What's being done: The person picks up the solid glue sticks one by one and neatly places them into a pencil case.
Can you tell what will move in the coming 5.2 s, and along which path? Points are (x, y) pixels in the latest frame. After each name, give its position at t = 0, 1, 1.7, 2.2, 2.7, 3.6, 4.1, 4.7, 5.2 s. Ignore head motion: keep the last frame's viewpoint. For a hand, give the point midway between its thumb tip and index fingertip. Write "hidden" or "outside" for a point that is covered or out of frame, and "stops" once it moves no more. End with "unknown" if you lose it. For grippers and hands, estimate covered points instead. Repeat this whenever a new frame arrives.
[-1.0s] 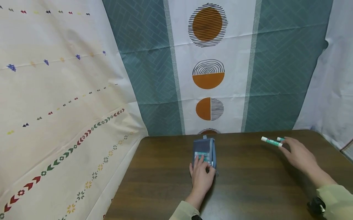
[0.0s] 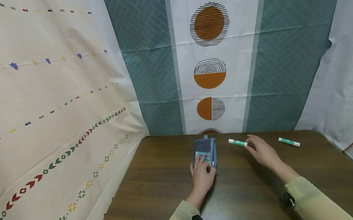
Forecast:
green and white glue stick: (238, 142) (218, 148) (209, 151) (206, 151) stops
right hand: (244, 147) (223, 150) (215, 152) (212, 151) (212, 151) (212, 152) (217, 155) (230, 154) (242, 151)

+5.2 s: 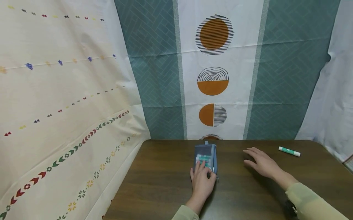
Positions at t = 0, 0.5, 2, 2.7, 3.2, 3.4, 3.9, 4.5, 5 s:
green and white glue stick: (289, 152) (289, 152) (289, 152) (289, 152) (288, 152) (288, 153) (287, 153) (286, 152) (272, 148)
right hand: (243, 157) (257, 155) (293, 152) (296, 154) (296, 157) (297, 158) (297, 158) (295, 157) (281, 153)

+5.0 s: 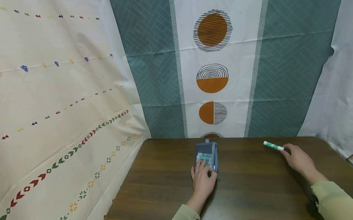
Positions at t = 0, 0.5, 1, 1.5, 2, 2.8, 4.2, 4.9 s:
green and white glue stick: (274, 146) (255, 145) (241, 148) (227, 151) (218, 151) (209, 152) (207, 152) (207, 152)
left hand: (211, 176) (211, 175) (211, 175) (212, 175) (212, 175) (212, 175) (212, 174) (215, 169)
right hand: (283, 150) (262, 150) (248, 152) (233, 153) (224, 153) (215, 153) (219, 154) (232, 159)

